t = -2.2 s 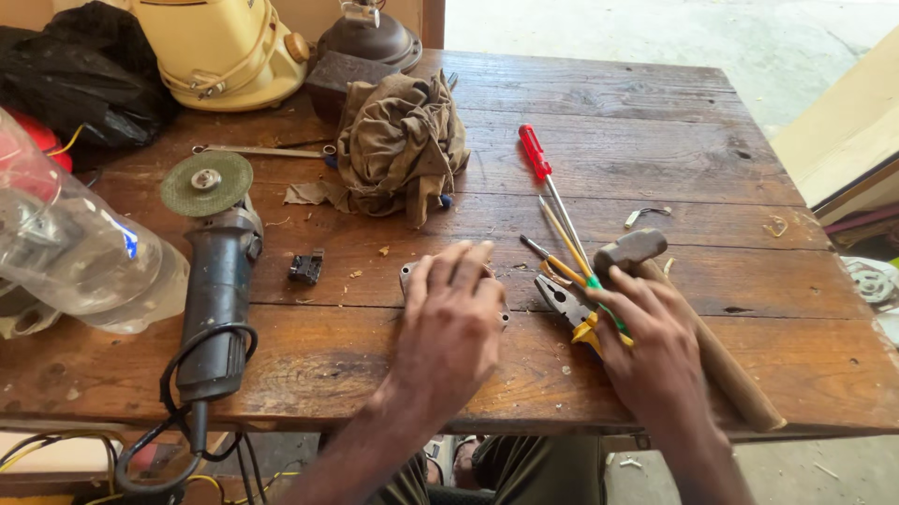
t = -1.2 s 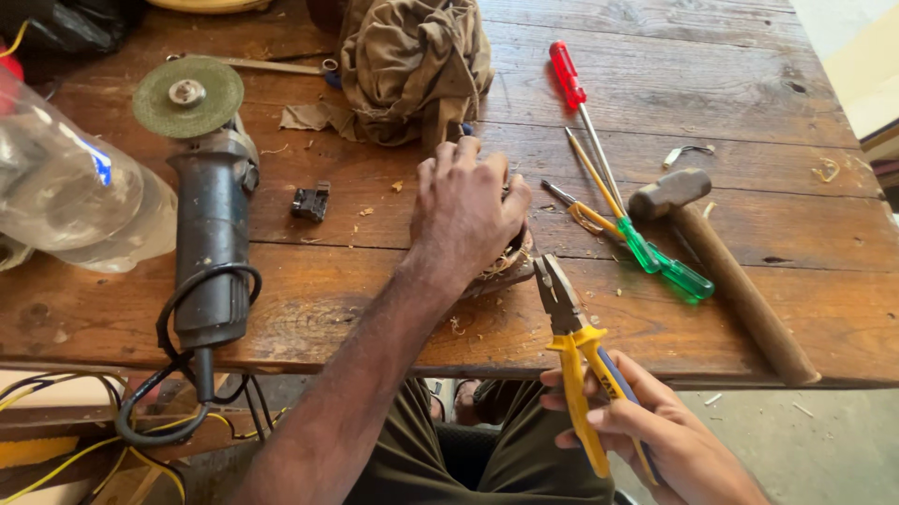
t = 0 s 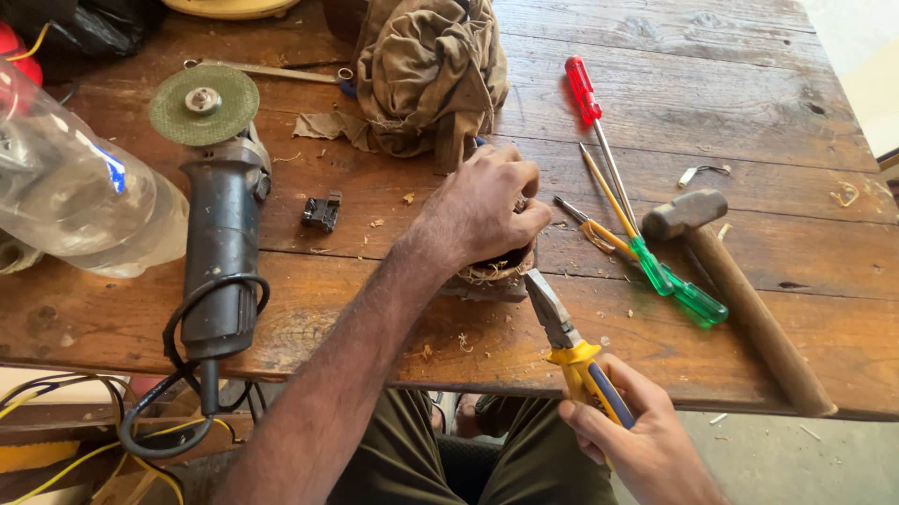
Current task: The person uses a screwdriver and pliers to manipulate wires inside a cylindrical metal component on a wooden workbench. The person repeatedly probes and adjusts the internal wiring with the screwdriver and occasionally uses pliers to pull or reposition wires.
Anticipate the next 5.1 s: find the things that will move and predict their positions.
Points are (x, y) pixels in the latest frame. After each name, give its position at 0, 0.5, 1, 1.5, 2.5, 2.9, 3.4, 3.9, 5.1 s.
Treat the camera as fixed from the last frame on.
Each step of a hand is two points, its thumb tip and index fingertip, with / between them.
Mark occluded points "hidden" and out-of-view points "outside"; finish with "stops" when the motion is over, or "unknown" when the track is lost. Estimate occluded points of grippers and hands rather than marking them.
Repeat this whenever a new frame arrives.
yellow-handled pliers: (576, 358) (602, 311) (628, 346) (601, 337) (598, 329) (604, 358) (595, 329) (606, 339) (593, 351)
cylindrical metal motor stator with wires: (496, 261) (494, 261) (509, 240) (501, 241) (502, 241) (501, 241) (507, 241) stops
left hand: (545, 209)/(524, 200) (539, 180)/(544, 181) (535, 259)/(510, 251) (522, 243)/(506, 244) (525, 238)/(507, 248) (525, 242)/(506, 249) (538, 189)/(520, 184) (537, 190)/(513, 192) (542, 216)/(522, 232)
right hand: (561, 413)/(569, 386) (604, 348)/(624, 327) (637, 396)/(636, 361) (604, 394)/(613, 350) (596, 374)/(620, 358) (604, 413)/(613, 376) (604, 391)/(614, 341) (596, 372)/(632, 366) (591, 395)/(601, 367)

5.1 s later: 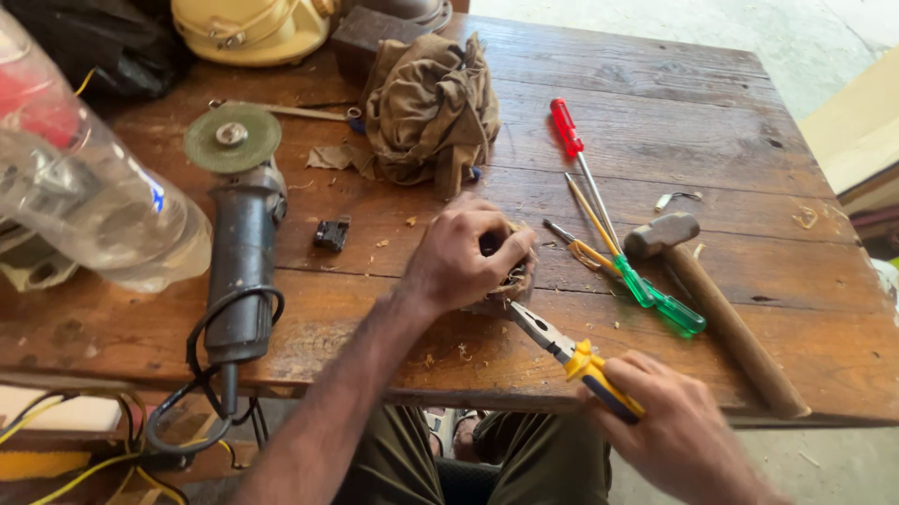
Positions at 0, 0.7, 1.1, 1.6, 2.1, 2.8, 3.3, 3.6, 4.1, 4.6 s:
yellow-handled pliers: (582, 362) (583, 309) (595, 424) hidden hidden (556, 379) (557, 377) (544, 380) (539, 376) (583, 310)
left hand: (531, 237)/(513, 253) (533, 252)/(527, 262) (528, 250)/(527, 256) (482, 311)/(475, 296) (452, 310)/(448, 310) (464, 334)/(463, 326) stops
right hand: (581, 403)/(590, 377) (597, 318)/(594, 298) (629, 403)/(623, 378) unknown

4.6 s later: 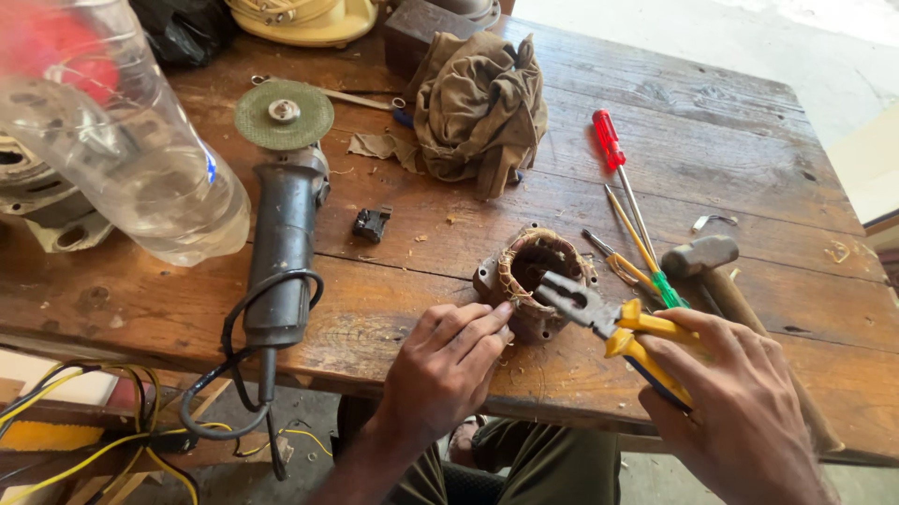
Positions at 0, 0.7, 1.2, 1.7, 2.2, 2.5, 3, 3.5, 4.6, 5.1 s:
yellow-handled pliers: (625, 330) (611, 334) (602, 340) (623, 329) (604, 408) (560, 409) (547, 401) (541, 401) (603, 388) (563, 492)
cylindrical metal motor stator with wires: (537, 278) (537, 278) (537, 278) (545, 274) (558, 282) (562, 280) (562, 282) (557, 283) (552, 296) (560, 288)
left hand: (499, 344)/(501, 336) (500, 343)/(501, 333) (504, 342)/(507, 331) (535, 339)/(541, 330) (537, 352)/(533, 344) (532, 322)/(527, 315) (589, 244)/(575, 222) (592, 224)/(573, 234) (603, 245)/(583, 254) (548, 299)/(531, 290)
right hand: (647, 397)/(646, 338) (633, 390)/(641, 352) (617, 394)/(624, 353) (628, 375)/(639, 344) (627, 468)/(601, 435) (578, 464)/(558, 450) (562, 446)/(539, 430) (547, 437)/(518, 414) (617, 432)/(615, 400) outside/(558, 493)

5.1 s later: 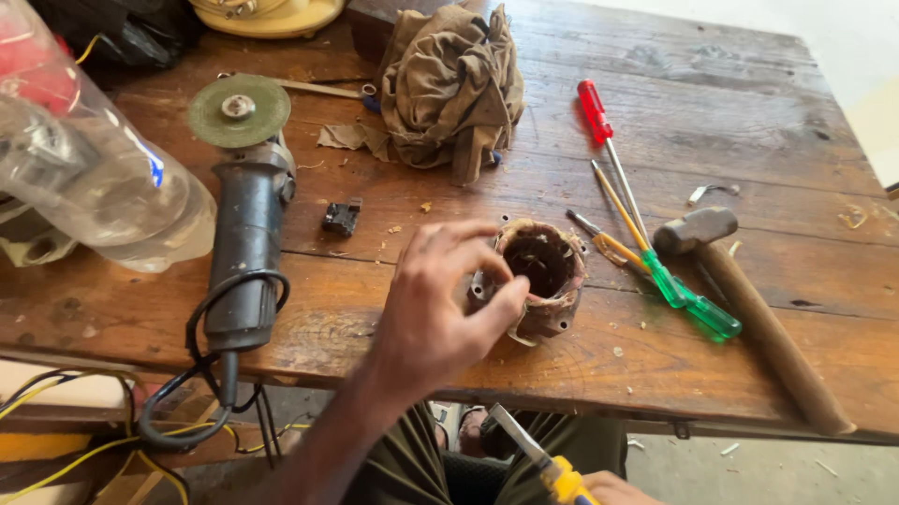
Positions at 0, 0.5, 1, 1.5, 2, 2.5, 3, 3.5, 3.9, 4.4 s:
yellow-handled pliers: (565, 480) (513, 462) (518, 448) (514, 446) (513, 443) (513, 439) (570, 453) (640, 321) (631, 313) (631, 313)
green-handled screwdriver with long yellow shaft: (639, 241) (639, 241) (639, 241) (639, 241) (639, 241) (639, 241) (639, 241) (639, 241) (622, 212) (778, 259)
left hand: (519, 287)/(504, 279) (519, 302)/(517, 290) (527, 301)/(509, 263) (544, 263)/(523, 245) (542, 264)/(519, 267) (535, 256)/(512, 241) (508, 310)/(492, 307) (530, 264)/(528, 250) (509, 278)/(499, 260) (535, 334)/(493, 251)
right hand: (566, 499)/(559, 481) (522, 492)/(518, 481) (514, 484)/(511, 472) (508, 485)/(508, 473) (508, 481)/(509, 469) (501, 465)/(499, 449) (571, 461)/(555, 432) (636, 340)/(658, 326) (628, 246)/(644, 226) (766, 301)/(812, 280)

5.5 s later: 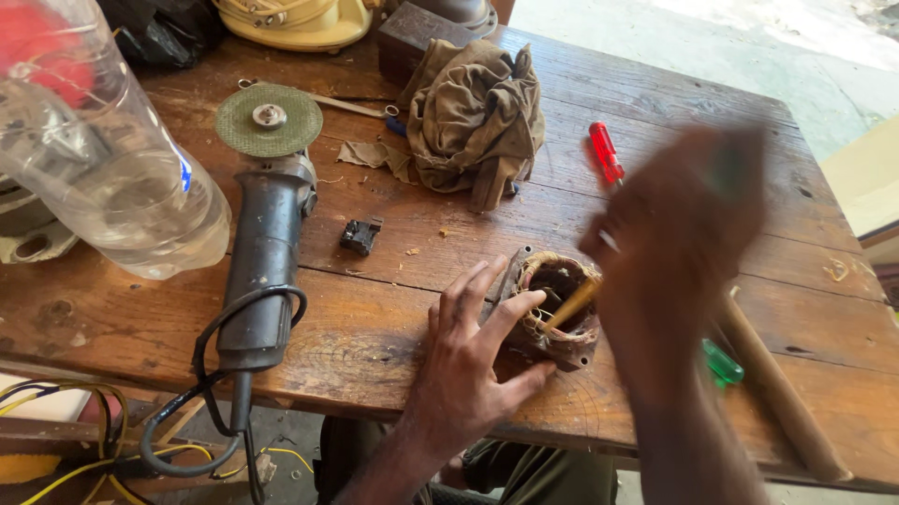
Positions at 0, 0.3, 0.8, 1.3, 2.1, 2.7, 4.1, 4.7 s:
cylindrical metal motor stator with wires: (553, 306) (556, 308) (568, 321) (557, 308) stops
green-handled screwdriver with long yellow shaft: (604, 274) (579, 231) (651, 382) (649, 288) (700, 338) (670, 367) (646, 347) (565, 232)
left hand: (548, 377)/(531, 297) (549, 375)/(529, 297) (520, 357)/(548, 312) (552, 378)/(532, 305) (539, 350)/(533, 332) (544, 354)/(525, 337) (530, 330)/(526, 319) (560, 369)/(538, 289)
right hand: (633, 161)/(627, 194) (596, 85)/(593, 119) (841, 413)/(739, 410) (798, 181)/(731, 211) (870, 319)/(807, 366) (865, 376)/(778, 329) outside/(722, 367) (562, 93)/(548, 122)

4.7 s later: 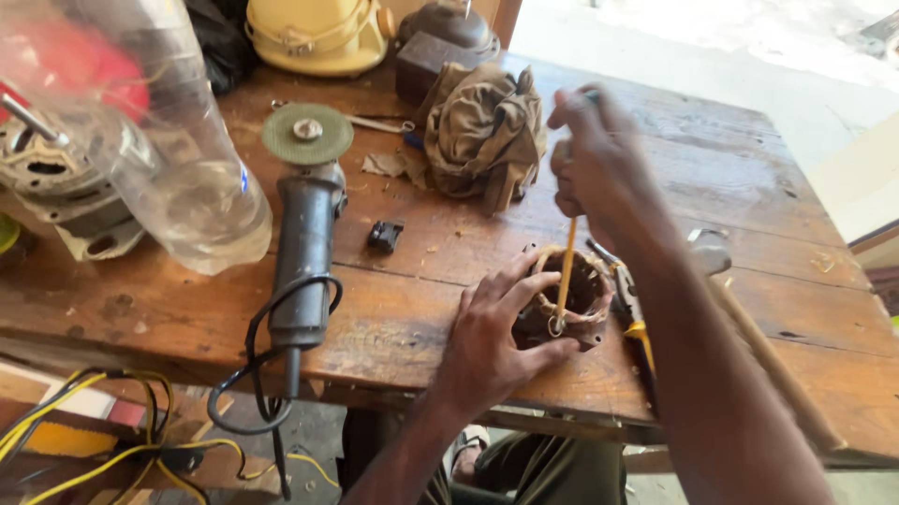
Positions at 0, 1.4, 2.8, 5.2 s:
green-handled screwdriver with long yellow shaft: (573, 222) (577, 233) (769, 451) (627, 404)
left hand: (573, 348)/(550, 277) (567, 244)/(550, 249) (555, 298)/(546, 290) (557, 334)/(557, 305)
right hand: (566, 102)/(555, 128) (582, 115)/(578, 120) (870, 402)/(866, 462) (738, 362)/(711, 344)

